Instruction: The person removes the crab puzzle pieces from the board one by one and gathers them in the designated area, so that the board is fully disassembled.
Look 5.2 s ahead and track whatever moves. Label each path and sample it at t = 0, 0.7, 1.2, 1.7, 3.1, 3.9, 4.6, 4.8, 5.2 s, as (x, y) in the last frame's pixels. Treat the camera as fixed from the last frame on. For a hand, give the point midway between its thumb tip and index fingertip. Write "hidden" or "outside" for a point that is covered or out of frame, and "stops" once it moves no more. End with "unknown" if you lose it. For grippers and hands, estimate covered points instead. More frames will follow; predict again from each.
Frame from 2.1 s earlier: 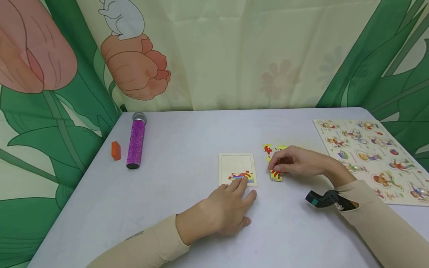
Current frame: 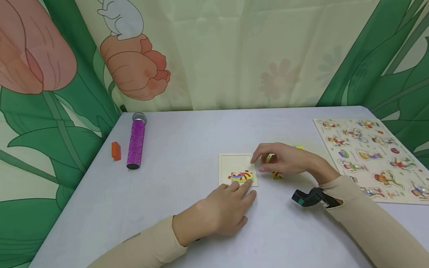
puzzle piece with rainbow stripes: (235, 177) (235, 177) (235, 177) (236, 177) (238, 174) (239, 173) (246, 171) (250, 167) (259, 167)
right hand: (258, 168) (249, 168) (243, 169) (239, 171) (237, 172) (238, 171) (246, 167) (249, 165) (257, 163)

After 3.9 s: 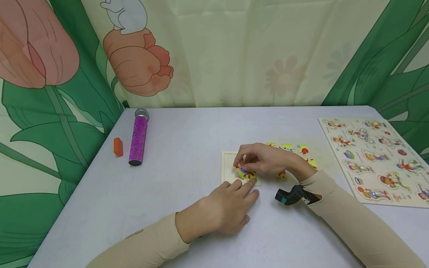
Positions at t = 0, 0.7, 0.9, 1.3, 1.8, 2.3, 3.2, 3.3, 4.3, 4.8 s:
puzzle piece with rainbow stripes: (242, 172) (249, 170) (253, 167) (263, 166) (278, 171) (293, 175) (302, 178) stops
left hand: (256, 207) (256, 207) (256, 207) (255, 207) (256, 207) (256, 207) (253, 199) (251, 193) (235, 175) (236, 174)
right hand: (241, 170) (249, 167) (252, 165) (260, 163) (276, 168) (290, 171) (297, 174) (297, 174) (278, 169) (259, 169)

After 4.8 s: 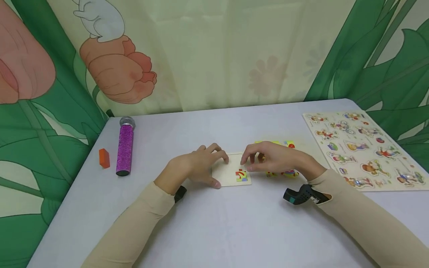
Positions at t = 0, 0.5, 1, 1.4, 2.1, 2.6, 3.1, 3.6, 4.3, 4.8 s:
yellow corner puzzle piece with red stripes: (241, 176) (241, 176) (240, 176) (240, 175) (243, 172) (251, 169) (265, 168) (280, 166) (300, 167) (306, 172)
right hand: (248, 169) (242, 173) (240, 179) (239, 181) (243, 179) (251, 173) (265, 173) (279, 170) (300, 169) (306, 174)

